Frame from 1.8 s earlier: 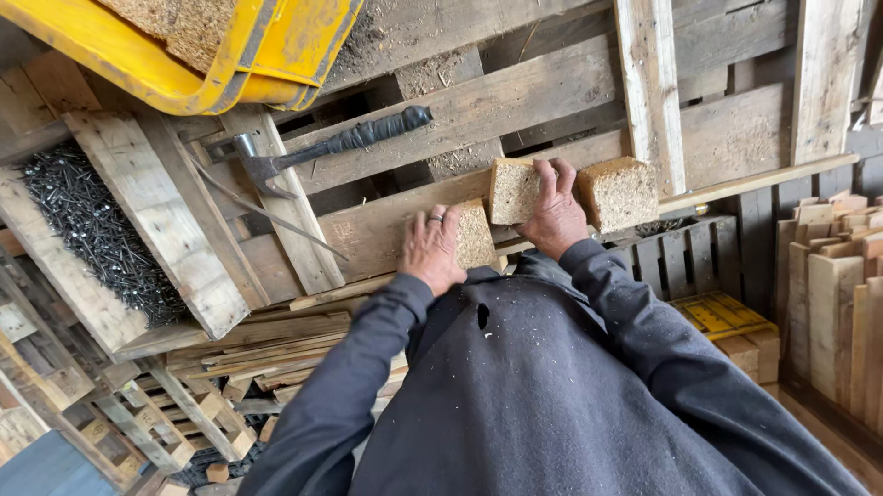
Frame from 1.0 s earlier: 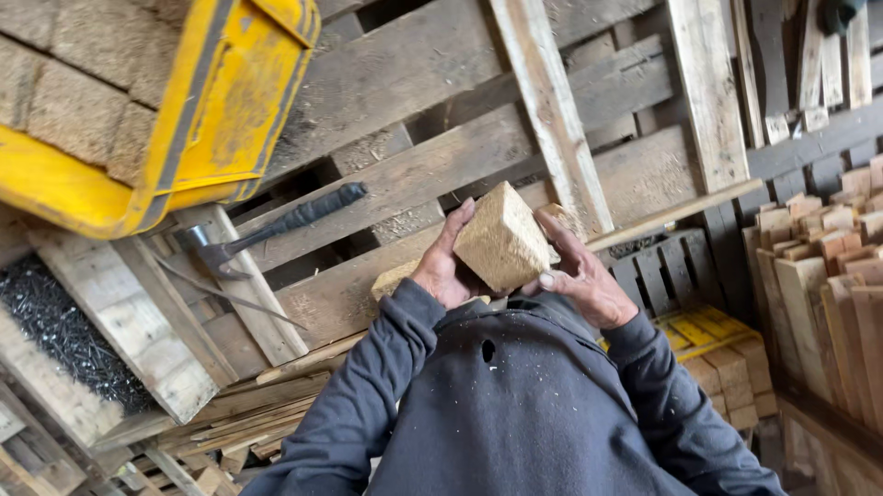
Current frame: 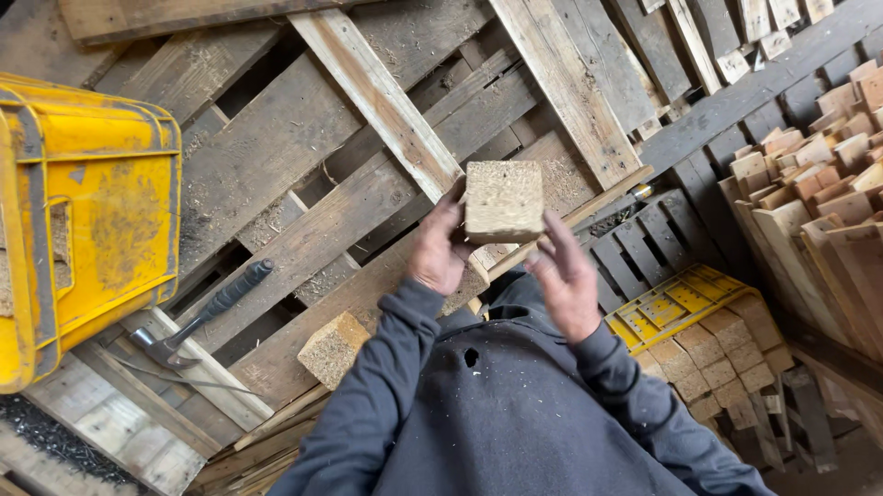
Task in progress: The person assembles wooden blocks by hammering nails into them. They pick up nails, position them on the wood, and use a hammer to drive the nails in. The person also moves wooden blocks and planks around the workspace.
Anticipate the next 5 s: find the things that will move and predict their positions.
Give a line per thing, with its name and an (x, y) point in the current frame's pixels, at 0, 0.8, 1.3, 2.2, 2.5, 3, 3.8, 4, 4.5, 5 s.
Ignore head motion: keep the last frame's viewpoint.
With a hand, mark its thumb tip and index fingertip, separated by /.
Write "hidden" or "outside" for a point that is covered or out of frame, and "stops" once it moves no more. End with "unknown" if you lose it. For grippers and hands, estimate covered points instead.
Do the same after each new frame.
chipboard block: (504, 201) (543, 186) (548, 191) (561, 200) (578, 194) (584, 208) (532, 194) (432, 271) (435, 265) (441, 259)
chipboard block: (466, 281) (466, 281) (466, 281) (466, 281) (466, 281) (466, 281) (442, 272) (333, 276) (324, 266) (524, 201)
left hand: (451, 206)/(468, 182) (524, 178)/(521, 161) (533, 200)/(504, 161) (536, 222)/(518, 198) (558, 206)/(538, 186) (561, 242)/(553, 220) (454, 303)/(411, 246) (333, 293)/(319, 260) (281, 276)/(323, 260) (536, 244)/(493, 167)
right hand: (532, 257)/(537, 219) (566, 257)/(573, 228) (570, 222)/(578, 199) (600, 217)/(590, 198) (613, 204)/(609, 187) (618, 244)/(620, 229) (513, 237)/(560, 163) (441, 313)/(456, 243) (433, 301)/(445, 244) (515, 269)/(545, 239)

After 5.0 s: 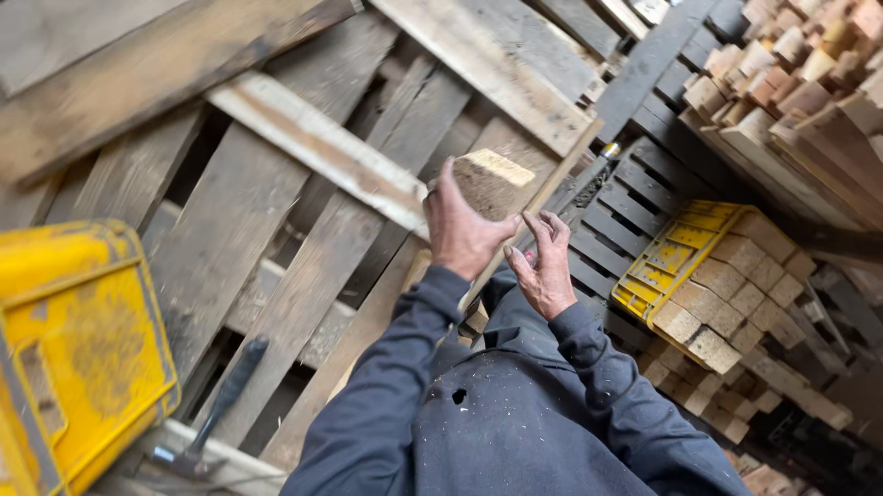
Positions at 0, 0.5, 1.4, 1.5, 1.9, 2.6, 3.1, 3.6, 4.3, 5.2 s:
chipboard block: (490, 183) (536, 171) (518, 147) (520, 149) (530, 156) (530, 156) (530, 156) (530, 156) (530, 156) hidden
plank with brown and grey faces: (172, 85) (172, 85) (172, 85) (172, 85) (139, 47) (376, 170) (310, 122) (317, 180) (327, 219) (416, 300)
left hand: (515, 220)/(447, 160) (562, 196)/(509, 132) (427, 131)/(366, 119) (365, 126)/(308, 131) (349, 131)/(289, 142) (318, 159)/(296, 148) (308, 106)/(319, 86) (251, 108)/(252, 120) (236, 139)/(250, 136) (403, 359)/(421, 340)
right hand: (505, 253)/(523, 213) (559, 210)/(566, 167) (499, 121)/(497, 99) (432, 101)/(423, 78) (294, 40)/outside (481, 222)/(475, 203) (400, 314)/(396, 263) (422, 278)/(401, 237) (445, 285)/(415, 279) (534, 203)/(471, 189)

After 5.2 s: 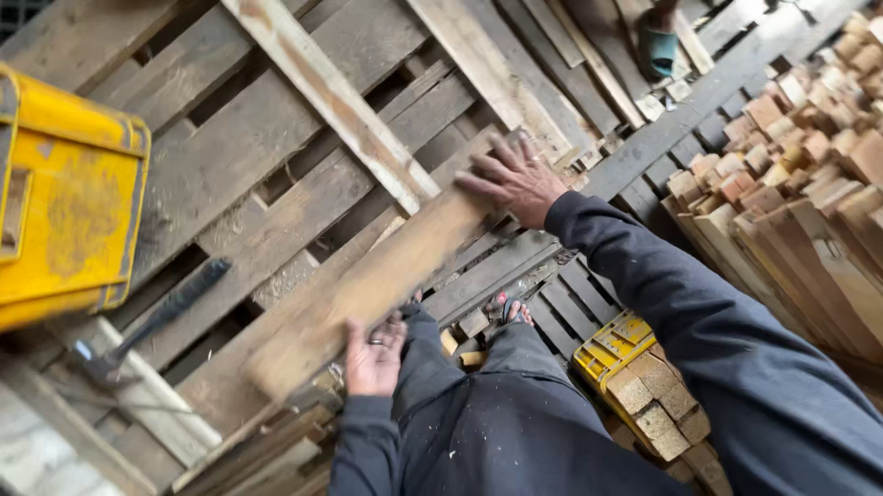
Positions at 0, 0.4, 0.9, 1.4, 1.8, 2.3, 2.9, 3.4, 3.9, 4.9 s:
plank with brown and grey faces: (379, 269) (410, 254) (415, 255) (410, 256) (412, 255) (409, 272) (428, 245) (424, 237) (427, 232) (392, 215)
left hand: (351, 323)/(374, 314) (418, 319)/(408, 318) (418, 316)/(378, 259) (391, 323)/(349, 260) (387, 327)/(357, 255) (349, 285)/(353, 277) (444, 251)/(407, 190) (518, 208)/(485, 136) (521, 208)/(489, 142) (442, 291)/(437, 274)
right hand: (507, 207)/(453, 173) (517, 329)/(512, 280) (498, 285)/(494, 269) (475, 219)/(471, 221) (474, 221)/(473, 228) (480, 214)/(479, 207) (494, 233)/(516, 216) (507, 202)/(555, 163) (508, 205)/(551, 165) (473, 289)/(464, 270)

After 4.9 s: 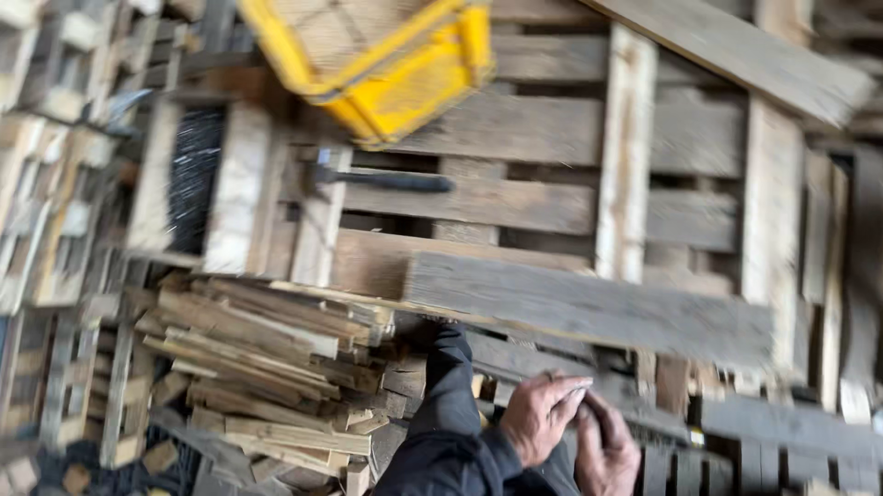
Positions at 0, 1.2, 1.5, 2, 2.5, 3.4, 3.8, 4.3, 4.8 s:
claw hammer: (375, 179) (375, 179) (375, 179) (375, 179) (375, 179) (375, 179) (375, 179) (382, 194) (475, 263)
handful of nails: hidden hidden hidden (176, 193) (186, 209) (183, 180) (242, 180) (316, 195) (428, 330)
left hand: (580, 387)/(587, 370) (156, 245)/(153, 239) (167, 245)/(162, 241) (144, 190)/(168, 191) (153, 205)/(164, 198) (183, 184)/(191, 179) (236, 185)/(250, 189) (311, 191)/(321, 195) (430, 328)/(433, 331)
right hand: (587, 408)/(593, 386) (193, 237)/(179, 224) (187, 236)/(184, 230) (185, 192)/(186, 190) (169, 170)/(171, 169) (169, 167)/(168, 165) (239, 168)/(237, 159) (424, 203)/(419, 176) (506, 345)/(527, 305)

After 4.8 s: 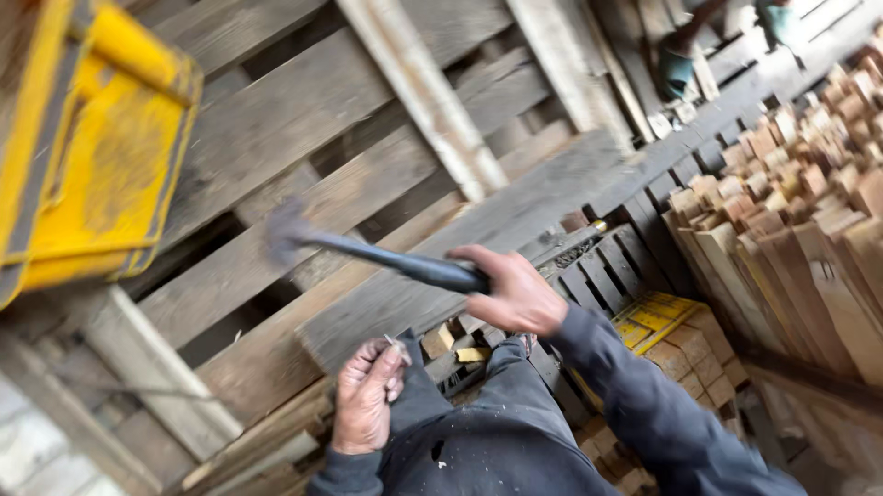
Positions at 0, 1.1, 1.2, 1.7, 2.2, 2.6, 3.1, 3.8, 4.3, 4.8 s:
claw hammer: (379, 256) (630, 256) (668, 251) (679, 221) outside outside (790, 244) (635, 226) (629, 242) (628, 250)
handful of nails: (393, 350) (585, 169) (589, 170) (588, 156) (570, 142) (567, 141) (559, 142) (562, 129) (560, 157) (572, 164)
left hand: (394, 347)/(399, 346) (596, 172)/(592, 167) (601, 172)/(597, 167) (584, 162)/(592, 144) (577, 137)/(578, 130) (575, 136)/(574, 134) (572, 138)/(566, 143) (574, 127)/(573, 128) (569, 144)/(560, 158) (589, 169)/(586, 156)
right hand: (473, 305)/(457, 254) (601, 314)/(598, 308) (628, 314)/(623, 306) (638, 288)/(636, 296) (763, 271)/(777, 278) outside outside (613, 279)/(611, 291) (602, 294)/(598, 300) (601, 300)/(593, 311)

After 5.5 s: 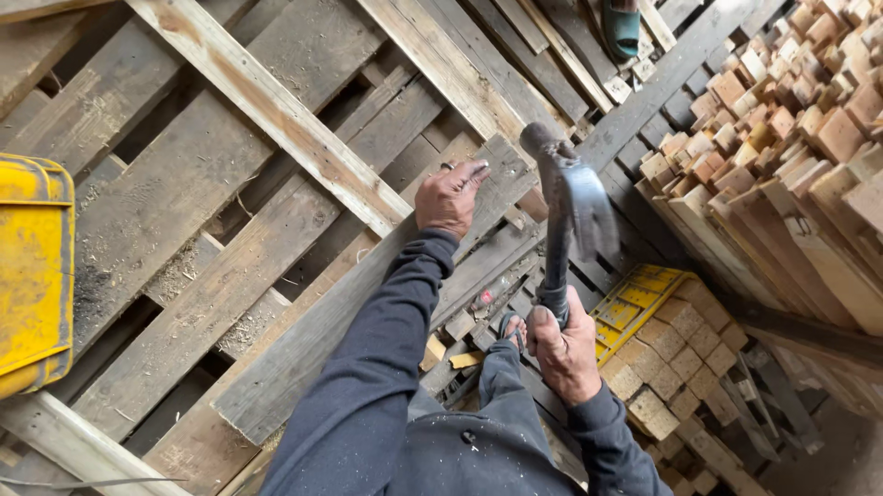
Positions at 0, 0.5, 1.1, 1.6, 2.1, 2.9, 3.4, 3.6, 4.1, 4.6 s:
plank with brown and grey faces: (362, 292) (362, 292) (362, 292) (362, 292) (362, 292) (362, 292) (368, 282) (367, 285) (395, 280) (390, 281)
claw hammer: (557, 234) (676, 272) (541, 226) (536, 220) (531, 218) (455, 332) (396, 227) (356, 188) (374, 203) (374, 203)
handful of nails: (469, 175) (413, 159) (417, 156) (414, 156) (413, 158) hidden hidden hidden hidden hidden
left hand: (487, 173)/(483, 162) (423, 149)/(419, 139) (422, 145)/(423, 140) (419, 150)/(420, 136) (414, 149)/(417, 141) (345, 319)/(304, 285) (369, 316)/(320, 291) (384, 319)/(320, 272) (389, 328)/(318, 265) (390, 327)/(325, 276)
right hand: (532, 302)/(533, 305) (579, 295)/(569, 284) (553, 267)/(554, 279) (545, 259)/(546, 278) (535, 275)/(538, 286) (464, 395)/(465, 408) (423, 291)/(443, 266) (406, 218)/(405, 196) (369, 339)/(420, 273) (376, 321)/(419, 280)

